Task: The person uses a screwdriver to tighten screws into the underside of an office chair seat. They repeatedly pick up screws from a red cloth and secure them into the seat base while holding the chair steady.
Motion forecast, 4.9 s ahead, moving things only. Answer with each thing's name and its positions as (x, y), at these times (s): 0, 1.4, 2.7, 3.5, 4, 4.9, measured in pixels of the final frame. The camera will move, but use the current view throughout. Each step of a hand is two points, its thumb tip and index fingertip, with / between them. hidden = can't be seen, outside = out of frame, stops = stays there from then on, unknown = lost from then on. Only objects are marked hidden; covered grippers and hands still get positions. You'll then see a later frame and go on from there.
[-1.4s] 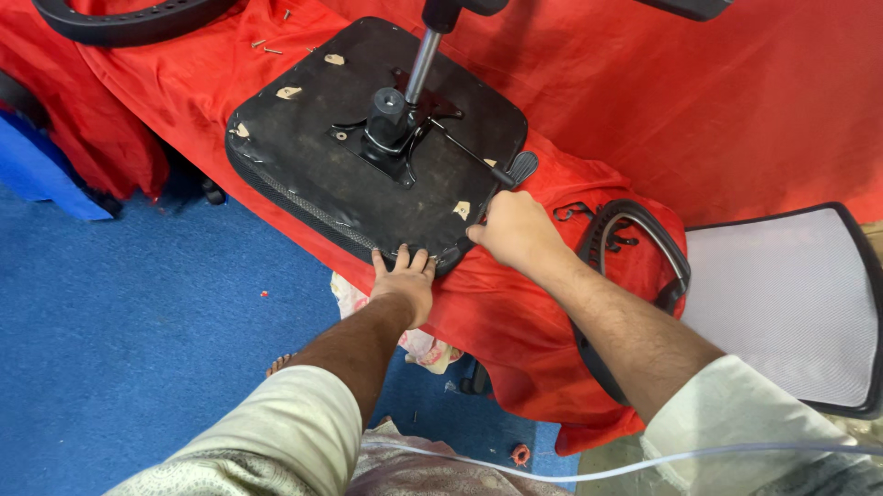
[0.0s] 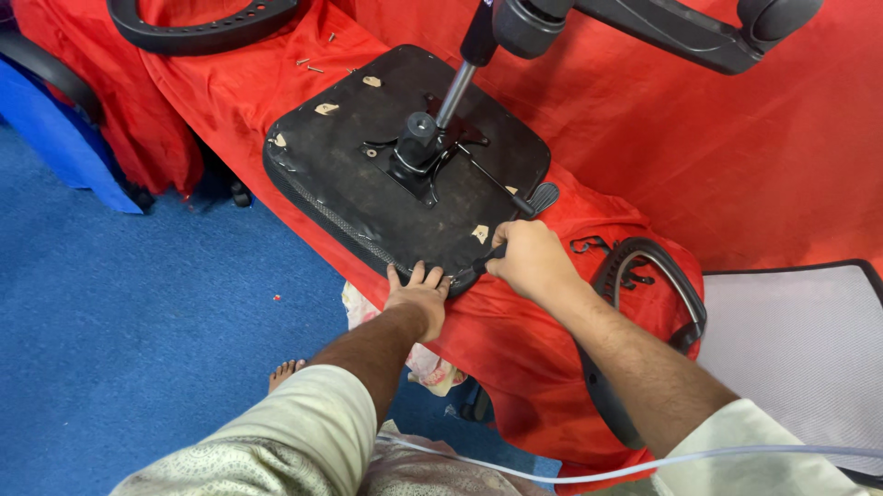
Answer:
black-handled screwdriver: (488, 256) (500, 268) (495, 275) (490, 272) (483, 264) (486, 260)
right hand: (495, 268)/(501, 252) (521, 281)/(517, 256) (517, 290)/(508, 266) (495, 286)/(509, 237) (492, 273)/(507, 263) (494, 274)/(490, 250)

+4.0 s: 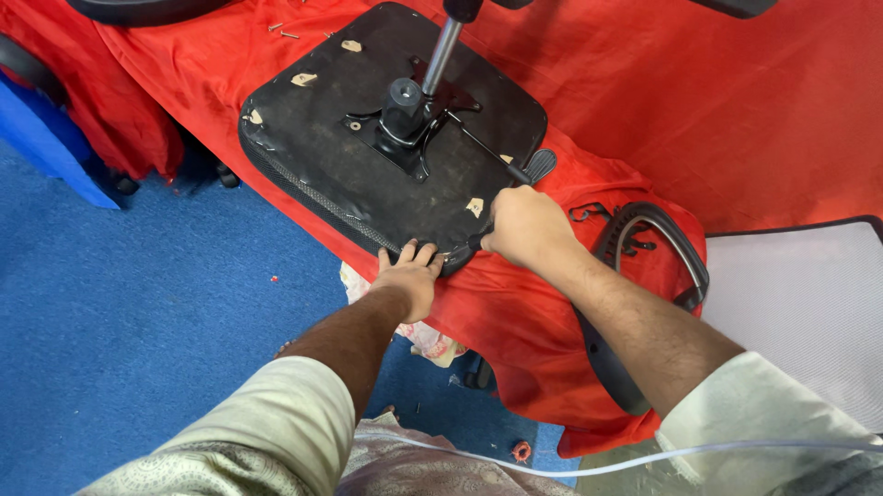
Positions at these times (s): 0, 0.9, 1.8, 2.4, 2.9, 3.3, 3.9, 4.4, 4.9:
black-handled screwdriver: (479, 238) (482, 234) (520, 271) (511, 295) (520, 296) (543, 280) (542, 277) (536, 268) (534, 227)
small metal screw: hidden hidden (529, 237) (529, 237) (529, 237) (529, 237) hidden hidden (523, 204)
left hand: (415, 297)/(439, 255) (420, 296)/(441, 256) (415, 284)/(444, 259) (408, 273)/(436, 263) (444, 272)/(450, 273) (498, 250)/(505, 248) (516, 233)/(511, 230) (502, 238)/(499, 240) (512, 210)/(519, 204)
right hand: (489, 247)/(505, 235) (491, 249)/(486, 224) (557, 269)/(541, 286) (518, 297)/(500, 300) (512, 292)/(503, 298) (535, 283)/(530, 290) (536, 279)/(531, 285) (532, 270)/(527, 274) (535, 236)/(524, 232)

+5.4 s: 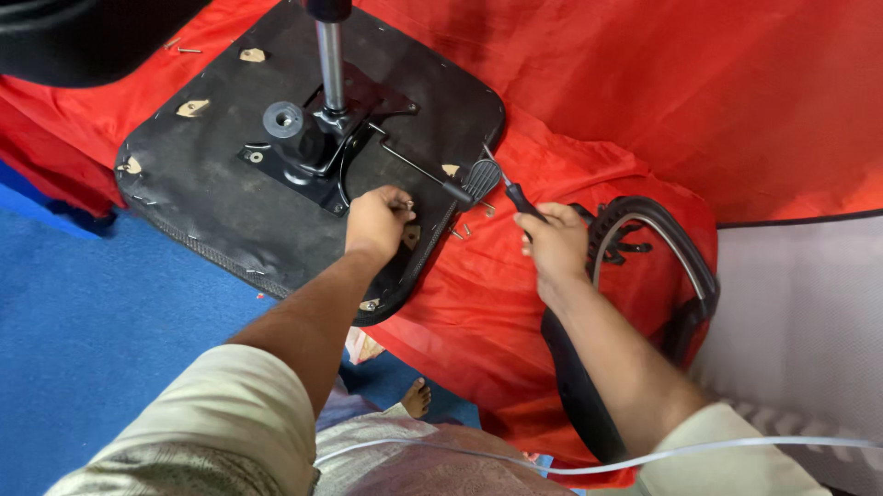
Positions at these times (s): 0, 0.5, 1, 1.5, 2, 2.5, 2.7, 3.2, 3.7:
black-handled screwdriver: (516, 194) (494, 217) (470, 203) (458, 195) (454, 191) (451, 191) (447, 187) (444, 181) (438, 178)
small metal screw: (408, 207) (421, 229) (423, 232) (421, 227) stops
left hand: (406, 214)/(408, 207) (420, 233)/(421, 225) (422, 232)/(427, 225) (421, 238)/(424, 233) (422, 235)/(427, 229) (421, 233)/(430, 230) (422, 230)/(431, 226) (426, 242)/(424, 230) (428, 237)/(431, 221)
right hand: (519, 218)/(537, 209) (510, 213)/(544, 190) (484, 190)/(512, 169) (469, 184)/(494, 158) (467, 187)/(479, 148) (465, 187)/(475, 132) (460, 185)/(456, 147) (456, 175)/(453, 141) (429, 163)/(452, 144)

